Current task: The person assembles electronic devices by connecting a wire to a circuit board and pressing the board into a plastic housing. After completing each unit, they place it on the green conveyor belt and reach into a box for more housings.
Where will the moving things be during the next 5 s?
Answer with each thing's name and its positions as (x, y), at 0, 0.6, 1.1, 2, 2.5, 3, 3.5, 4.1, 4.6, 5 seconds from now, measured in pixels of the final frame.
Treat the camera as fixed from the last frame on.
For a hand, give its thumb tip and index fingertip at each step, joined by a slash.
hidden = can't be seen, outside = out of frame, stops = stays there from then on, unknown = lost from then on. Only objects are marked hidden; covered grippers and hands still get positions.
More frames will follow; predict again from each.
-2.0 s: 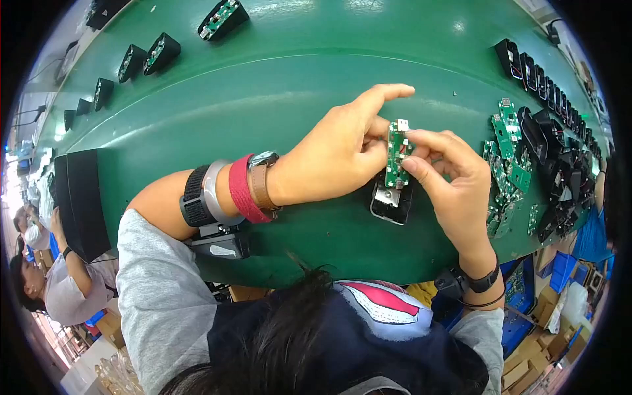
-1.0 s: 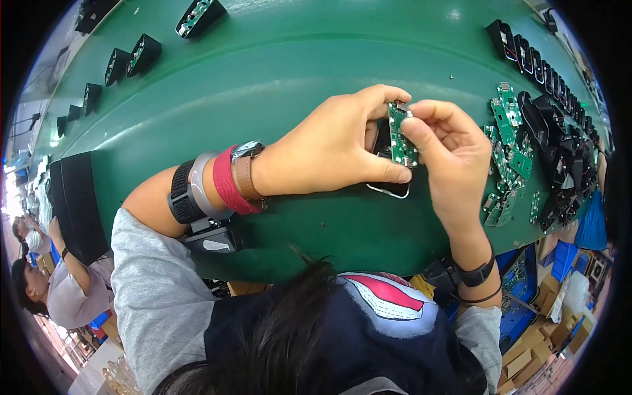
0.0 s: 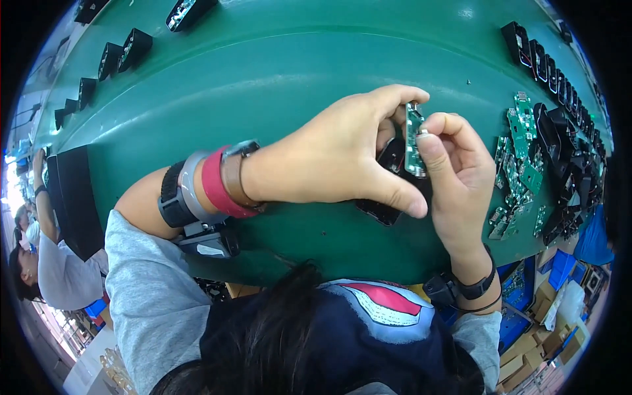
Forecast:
green circuit board: (415, 140) (412, 143) (415, 146) (417, 144) (417, 144) (430, 140) (418, 147) (418, 179) (422, 188) (422, 190)
black plastic housing: (388, 188) (388, 188) (388, 188) (388, 188) (388, 188) (420, 179) (416, 166) (412, 186) (413, 191) (417, 191)
left hand: (413, 197)/(423, 105) (417, 202)/(417, 118) (403, 199)/(423, 112) (407, 199)/(426, 111) (407, 197)/(441, 116) (408, 215)/(427, 77) (410, 210)/(435, 74) (395, 234)/(430, 111) (403, 241)/(422, 138) (411, 242)/(434, 140)
right hand: (419, 136)/(418, 130) (427, 148)/(433, 144) (435, 156)/(437, 151) (437, 155)/(439, 150) (437, 146)/(441, 119) (439, 150)/(447, 111) (435, 134)/(430, 116) (441, 161)/(438, 144) (447, 173)/(439, 151) (445, 173)/(439, 145)

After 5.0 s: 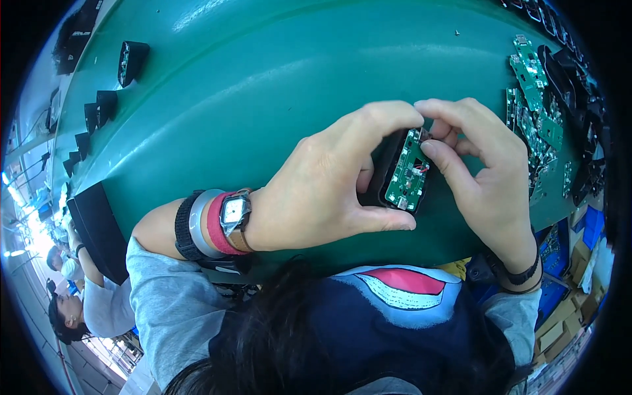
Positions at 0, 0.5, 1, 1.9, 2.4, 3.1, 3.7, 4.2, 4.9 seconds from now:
green circuit board: (408, 170) (408, 173) (409, 189) (416, 188) (427, 183) outside (210, 4) stops
black plastic housing: (403, 172) (406, 173) (408, 187) (415, 188) (428, 183) outside (216, 6) stops
green circuit board: hidden hidden hidden hidden hidden hidden hidden (543, 140) (391, 74)
black plastic housing: outside outside outside outside outside outside outside (441, 62) (436, 136)
left hand: (404, 230)/(408, 111) (404, 225)/(408, 170) (405, 234)/(411, 178) (393, 235)/(414, 177) (409, 217)/(418, 172) outside outside (423, 86)/(404, 24) (366, 58)/(383, 48)
right hand: (434, 144)/(419, 115) (425, 154)/(421, 133) (432, 176)/(425, 149) (442, 183)/(435, 149) (434, 226)/(436, 202) unknown

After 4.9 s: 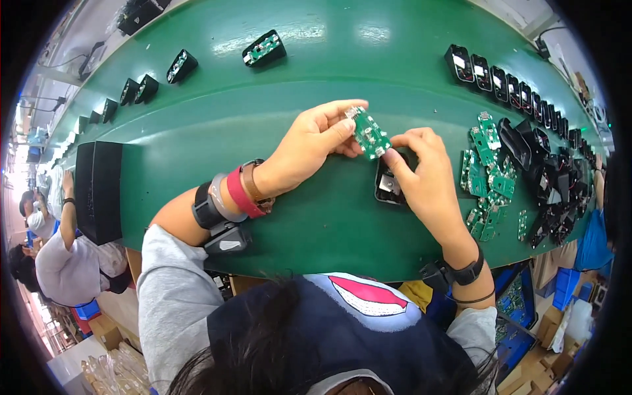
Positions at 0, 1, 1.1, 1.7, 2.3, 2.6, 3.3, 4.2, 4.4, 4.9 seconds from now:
green circuit board: (368, 133) (378, 163) (377, 164) (379, 168) (376, 163) (381, 162) (383, 169) (376, 158) stops
black plastic housing: (394, 182) (373, 177) stops
left hand: (353, 118)/(367, 114) (374, 142)/(383, 137) (375, 143)/(382, 138) (384, 199)/(387, 136) (382, 207)/(385, 135) (374, 200)/(398, 132) (371, 205)/(406, 139) (384, 191)/(381, 95) (378, 203)/(383, 114) (376, 206)/(383, 99)
right hand: (392, 155)/(398, 146) (392, 156)/(387, 148) (394, 155)/(389, 145) (384, 154)/(383, 146) (391, 170)/(391, 155) (393, 167)/(400, 137) (395, 164)/(414, 133) (393, 151)/(395, 135) (396, 142)/(390, 134) (395, 149)/(392, 135)

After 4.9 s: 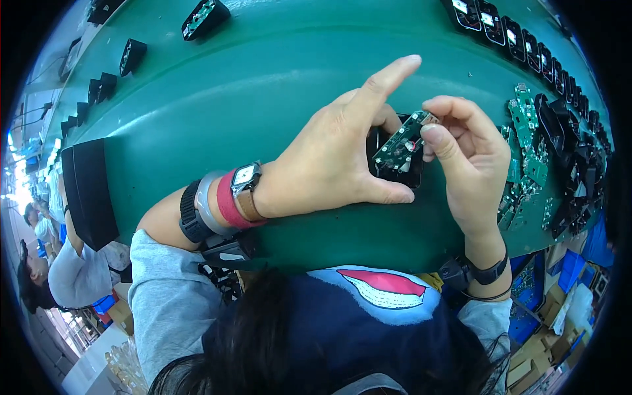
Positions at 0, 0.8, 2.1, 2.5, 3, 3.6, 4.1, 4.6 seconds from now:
green circuit board: (405, 142) (409, 130) (404, 157) (370, 33) outside stops
black plastic housing: (396, 158) (398, 152) (401, 158) (364, 38) outside stops
bunch of black plastic housings: (477, 17) (477, 17) (477, 17) (477, 17) (477, 17) (479, 13) (475, 17) (511, 44)
bunch of black plastic housings: (523, 44) (523, 44) (523, 44) (523, 44) (523, 44) (493, 25) (501, 43) (516, 58)
left hand: (400, 199)/(409, 58) (396, 198)/(402, 93) (378, 183)/(395, 149) (337, 49)/(332, 40) (442, 35)/outside (470, 33)/(476, 13) (460, 28)/(499, 12) (482, 50)/(506, 36)
right hand: (428, 128)/(422, 107) (415, 109)/(407, 104) (410, 190)/(409, 169) (461, 203)/(465, 177) (509, 76)/(526, 17) (490, 46)/outside (504, 63)/(506, 26) (501, 35)/(499, 24)

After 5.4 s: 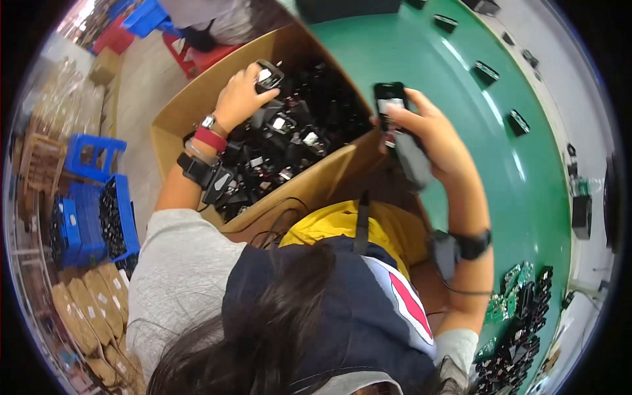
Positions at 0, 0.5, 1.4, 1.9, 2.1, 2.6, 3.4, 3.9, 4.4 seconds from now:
bunch of black plastic housings: (266, 77) (218, 125) hidden hidden hidden hidden hidden hidden hidden
bunch of black plastic housings: (400, 131) (278, 137) hidden hidden hidden hidden hidden hidden hidden
black plastic housing: hidden hidden (544, 266) (544, 266) (544, 266) (531, 267) (478, 250) (488, 249) (486, 251)
green circuit board: hidden hidden hidden hidden hidden hidden (514, 279) (504, 226) (504, 233)
left hand: (275, 91)/(258, 77) (231, 127)/(215, 125) (501, 193)/(519, 191) (496, 238)/(501, 239) (491, 232)/(491, 232) (492, 228)/(492, 230) (509, 275)/(516, 275) (502, 230)/(503, 228) (501, 226)/(505, 226)
right hand: (390, 107)/(388, 96) (262, 146)/(278, 128) (488, 296)/(496, 292) (487, 311)/(493, 313) (537, 267)/(537, 277) (522, 274)/(523, 281) (478, 282)/(486, 279) (496, 245)/(500, 245) (499, 232)/(510, 246)

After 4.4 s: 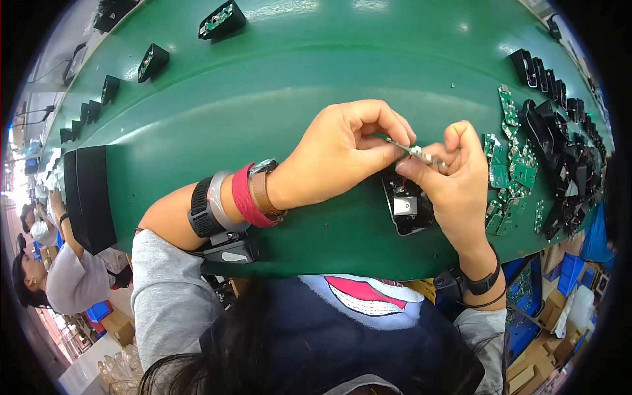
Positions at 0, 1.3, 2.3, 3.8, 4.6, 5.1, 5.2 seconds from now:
black plastic housing: (407, 203) (407, 203) (407, 203) (407, 203) (421, 187) (401, 175) (399, 173)
green circuit board: (413, 151) (403, 180) (405, 171) (413, 155) (430, 170) (416, 168) (416, 167)
left hand: (397, 152)/(402, 144) (401, 183)/(405, 154) (407, 214)/(413, 147) (400, 202)/(416, 113) (402, 208)/(435, 97) (401, 205)/(430, 87) (396, 204)/(431, 89)
right hand: (405, 160)/(445, 146) (412, 160)/(411, 153) (419, 176)/(435, 152) (421, 156)/(421, 132) (438, 153)/(438, 140) (428, 152)/(420, 138) (423, 151)/(413, 134)

